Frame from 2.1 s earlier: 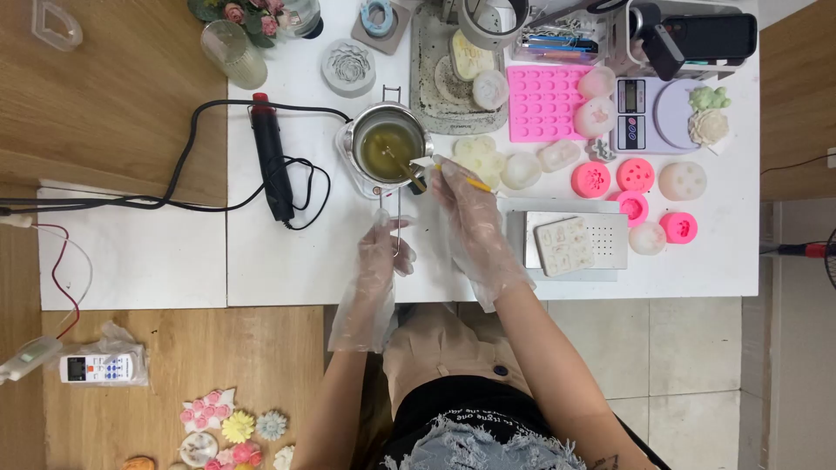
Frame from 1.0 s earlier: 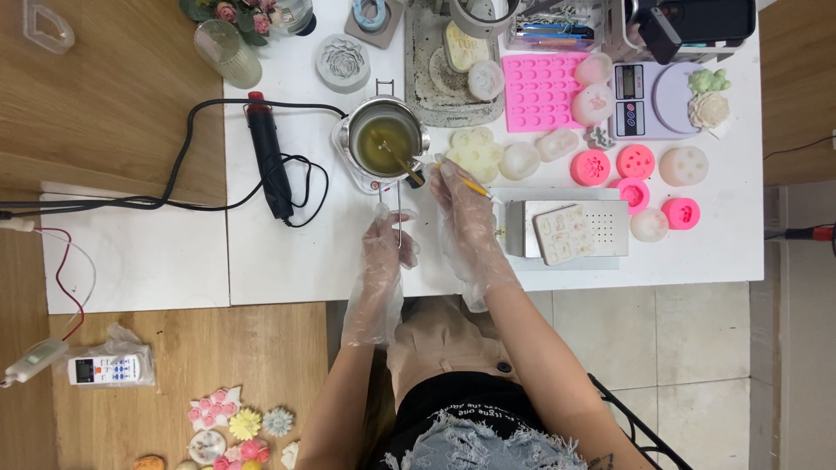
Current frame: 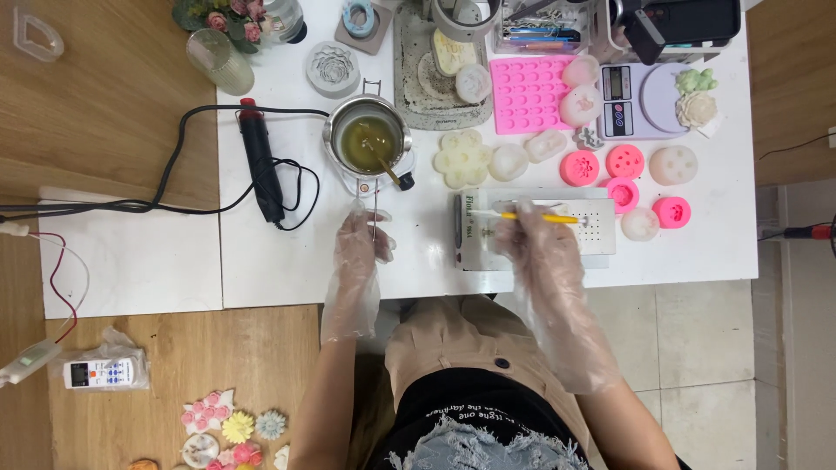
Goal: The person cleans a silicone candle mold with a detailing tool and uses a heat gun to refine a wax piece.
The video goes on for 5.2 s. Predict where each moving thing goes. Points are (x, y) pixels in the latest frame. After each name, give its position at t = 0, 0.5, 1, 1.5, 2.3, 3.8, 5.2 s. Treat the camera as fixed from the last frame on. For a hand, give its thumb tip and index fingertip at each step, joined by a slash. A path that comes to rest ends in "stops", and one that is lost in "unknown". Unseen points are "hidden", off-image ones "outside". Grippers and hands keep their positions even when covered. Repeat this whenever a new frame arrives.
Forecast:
yellow detailing tool with white tips: (538, 217) (696, 205) (614, 184) (609, 185) (610, 186) (623, 191) (441, 171)
left hand: (361, 208)/(382, 219) (320, 247)/(275, 253) (550, 266)/(528, 206) (542, 256)/(523, 199) (543, 256)/(522, 198) (560, 264)/(532, 203) (359, 216)/(378, 218)
right hand: (528, 203)/(510, 211) (687, 187)/(668, 194) (594, 180)/(585, 186) (591, 183)/(586, 186) (592, 182)/(584, 191) (609, 182)/(597, 197) (427, 158)/(416, 153)

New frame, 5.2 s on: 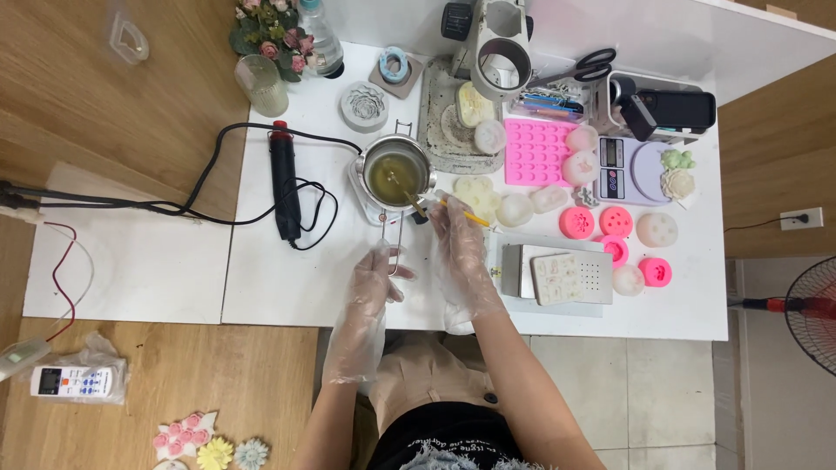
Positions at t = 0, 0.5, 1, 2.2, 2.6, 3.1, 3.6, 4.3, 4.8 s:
yellow detailing tool with white tips: (465, 214) (475, 225) (526, 214) (648, 252) (620, 236) (611, 256) stops
left hand: (385, 248)/(400, 252) (385, 248)/(403, 259) (364, 253)/(377, 267) (575, 322)/(530, 287) (569, 305)/(528, 259) (570, 305)/(532, 251) stops
right hand: (455, 201)/(443, 196) (464, 212)/(453, 205) (519, 198)/(503, 189) (644, 242)/(627, 239) (602, 233)/(586, 233) (593, 250)/(591, 257) stops

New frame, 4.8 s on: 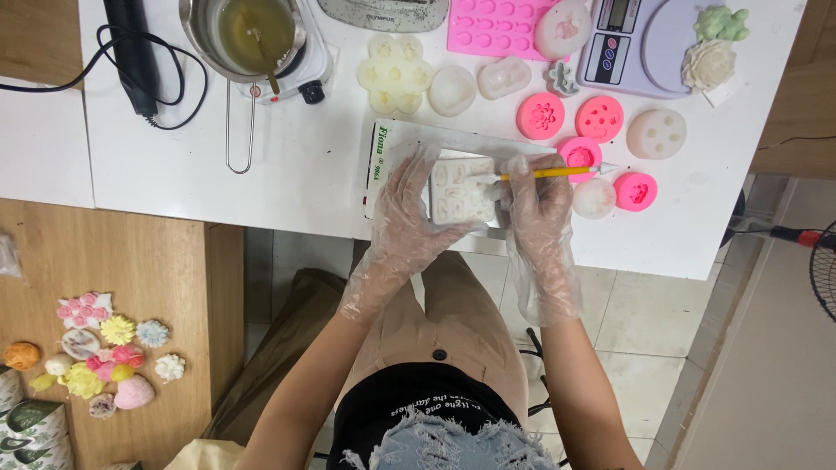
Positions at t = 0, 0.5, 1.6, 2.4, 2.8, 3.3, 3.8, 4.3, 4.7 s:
left hand: (474, 227)/(428, 150) (477, 227)/(432, 151) (474, 229)/(434, 156) (475, 232)/(433, 159) (473, 231)/(433, 159) (476, 233)/(431, 158) (468, 247)/(432, 180) (469, 243)/(445, 183) (471, 239)/(456, 184)

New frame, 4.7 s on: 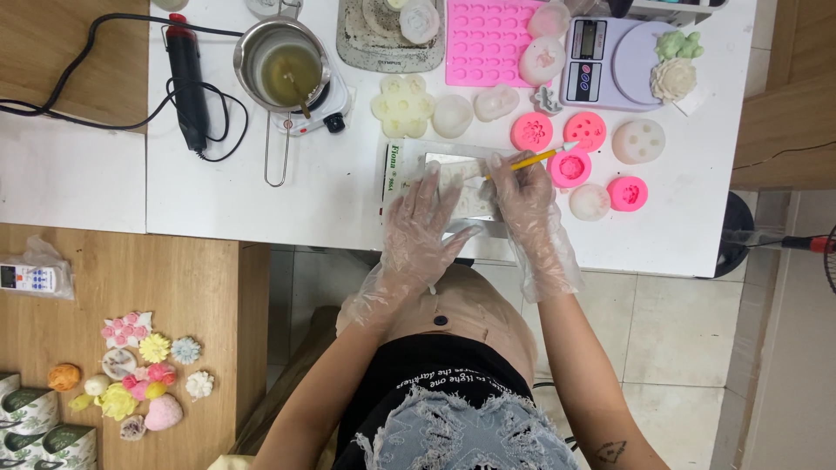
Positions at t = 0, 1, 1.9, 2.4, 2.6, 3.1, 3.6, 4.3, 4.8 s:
yellow detailing tool with white tips: (522, 163) (524, 164) (520, 165) (541, 160) (520, 138) (364, 93) (330, 85) (376, 111) (381, 115)
left hand: (472, 231)/(455, 179) (472, 238)/(451, 187) (473, 234)/(452, 189) (450, 218)/(421, 174) (345, 181)/(365, 155) (244, 133)/(295, 104) (214, 109)/(271, 88) (296, 145)/(328, 156) (304, 143)/(332, 156)
right hand: (496, 161)/(499, 170) (499, 162)/(504, 170) (493, 163)/(498, 173) (521, 149)/(514, 168) (500, 129)/(494, 143) (332, 90)/(340, 95) (302, 77)/(313, 85) (353, 100)/(358, 97) (360, 98)/(363, 107)

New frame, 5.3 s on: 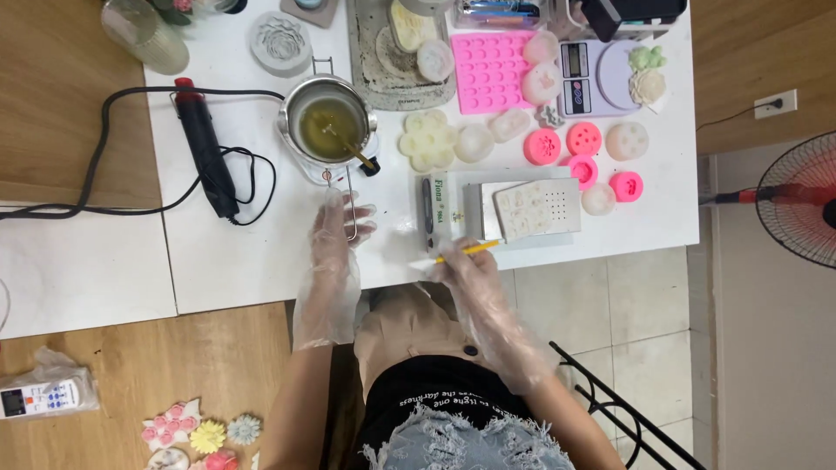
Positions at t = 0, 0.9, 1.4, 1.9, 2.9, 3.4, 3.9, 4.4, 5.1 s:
yellow detailing tool with white tips: (464, 252) (627, 203) (604, 175) (576, 207) (520, 222) (519, 223) (518, 226) (462, 191) (378, 139)
left hand: (336, 196)/(353, 197) (803, 168)/(555, 167) (577, 257)/(505, 235) (469, 213)/(453, 196) (475, 232)/(466, 205) (468, 227)/(468, 206) (464, 234)/(462, 214) (363, 228)/(398, 186) (293, 165)/(334, 144)
right hand: (451, 243)/(450, 247) (618, 189)/(607, 192) (586, 171)/(584, 175) (559, 199)/(560, 200) (507, 208)/(503, 212) (506, 213)/(500, 214) (506, 214)/(499, 219) (449, 178)/(442, 188) (357, 134)/(359, 142)

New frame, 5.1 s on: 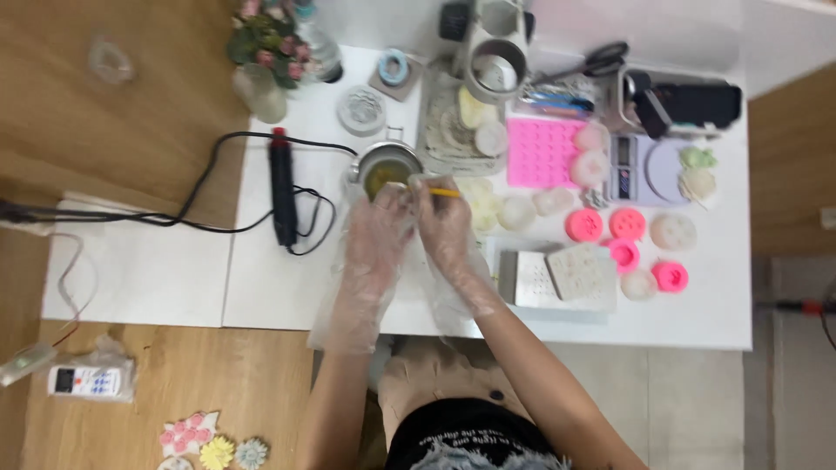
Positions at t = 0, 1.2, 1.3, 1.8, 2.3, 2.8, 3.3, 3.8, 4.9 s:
yellow detailing tool with white tips: (436, 191) (644, 294) stops
left hand: (361, 200)/(398, 189) (562, 301)/(542, 240) (558, 301)/(540, 242) (562, 301)/(540, 243) (563, 298)/(542, 242) (563, 299)/(539, 242) stops
right hand: (420, 183)/(420, 190) (625, 277)/(620, 284) (622, 273)/(618, 280) (624, 268)/(611, 272) (623, 268)/(612, 274) (623, 269)/(612, 275) (621, 270)/(611, 275) (619, 272)/(608, 276) (624, 270)/(615, 275)

